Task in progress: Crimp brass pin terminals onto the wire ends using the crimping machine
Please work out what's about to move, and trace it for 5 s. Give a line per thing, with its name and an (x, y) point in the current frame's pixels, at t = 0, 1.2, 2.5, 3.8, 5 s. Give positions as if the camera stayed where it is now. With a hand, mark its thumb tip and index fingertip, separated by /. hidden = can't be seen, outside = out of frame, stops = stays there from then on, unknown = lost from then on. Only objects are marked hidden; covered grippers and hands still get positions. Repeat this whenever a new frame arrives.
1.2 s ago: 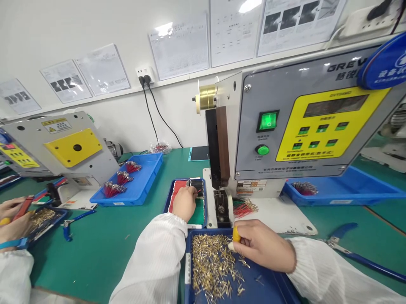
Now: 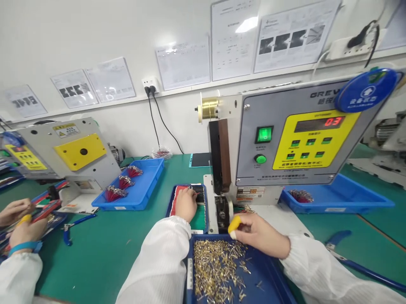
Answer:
brass pin terminal: (231, 231) (222, 195) stops
small bunch of short insulated wires: (196, 198) (212, 194) stops
left hand: (194, 194)/(196, 197) (207, 194)/(211, 194) stops
right hand: (229, 234)/(232, 235) (225, 195)/(228, 200) (226, 194)/(228, 198) (225, 194)/(229, 198) (224, 194)/(231, 203)

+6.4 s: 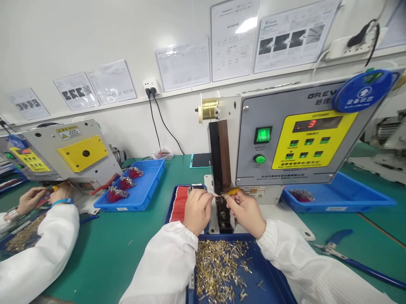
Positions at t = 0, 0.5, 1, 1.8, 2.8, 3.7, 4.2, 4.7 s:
brass pin terminal: (222, 195) (254, 203) (252, 207) hidden hidden hidden hidden hidden
small bunch of short insulated wires: (215, 195) (246, 208) (245, 212) hidden hidden hidden hidden hidden
left hand: (210, 198)/(214, 198) (205, 197)/(208, 197) (206, 197)/(209, 197) (206, 196)/(208, 197) (196, 201)/(199, 206) (197, 202)/(200, 202) (196, 197)/(199, 200) (196, 197)/(199, 200)
right hand: (226, 193)/(231, 202) (256, 201)/(255, 202) (254, 200)/(258, 205) (236, 254)/(243, 259) (232, 240)/(232, 245) (234, 239)/(233, 244) (229, 240)/(242, 246) (233, 241)/(246, 247)

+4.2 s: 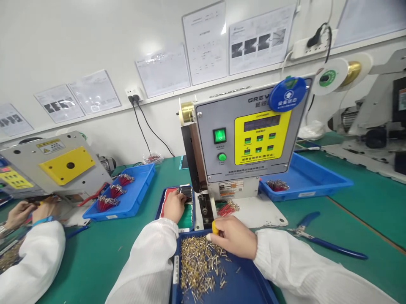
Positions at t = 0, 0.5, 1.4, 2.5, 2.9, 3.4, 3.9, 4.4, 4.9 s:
brass pin terminal: (209, 236) (210, 235) (203, 234) (201, 195) stops
small bunch of short insulated wires: hidden hidden hidden (175, 189) (195, 193) stops
left hand: (183, 197)/(186, 200) (183, 198)/(186, 200) (182, 197)/(185, 198) (171, 188)/(174, 188) (192, 196)/(197, 195) stops
right hand: (209, 234)/(220, 238) (212, 234)/(223, 239) (200, 237)/(214, 236) (204, 192)/(208, 198) stops

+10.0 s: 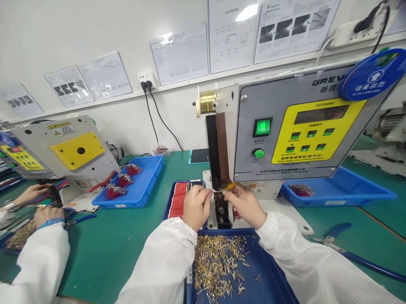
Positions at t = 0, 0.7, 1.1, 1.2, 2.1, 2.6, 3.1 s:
brass pin terminal: (221, 193) (221, 191) (221, 192) (221, 192) (249, 204) hidden hidden
small bunch of short insulated wires: (213, 191) (213, 190) (213, 191) (213, 191) (242, 209) hidden hidden
left hand: (209, 194)/(213, 192) (210, 194)/(213, 192) (210, 194)/(214, 193) (211, 195)/(213, 194) (199, 192)/(206, 196) (206, 191)/(208, 206) (205, 191)/(208, 206)
right hand: (224, 189)/(227, 193) (224, 189)/(227, 192) (223, 190)/(227, 193) (223, 190)/(227, 194) (250, 198)/(253, 202) (248, 194)/(264, 204) (232, 219)/(250, 232)

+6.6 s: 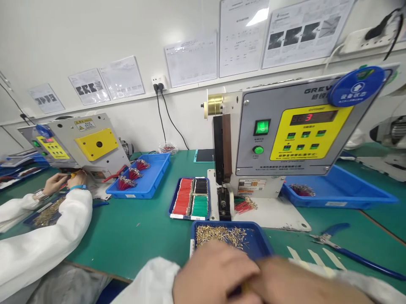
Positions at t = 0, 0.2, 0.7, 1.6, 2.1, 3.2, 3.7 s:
brass pin terminal: hidden hidden hidden (231, 242) (229, 232) (230, 231) (228, 234)
left hand: (249, 273)/(251, 255) (213, 198)/(216, 197) (195, 176)/(197, 177) (183, 186)/(185, 190) (185, 183)/(188, 184) (200, 194)/(203, 198) (199, 193)/(202, 196)
right hand: (242, 268)/(242, 266) (235, 235)/(238, 239) (234, 245)/(239, 247) (234, 240)/(242, 245) (232, 228)/(239, 235) (234, 230)/(233, 235) (229, 230)/(239, 239)

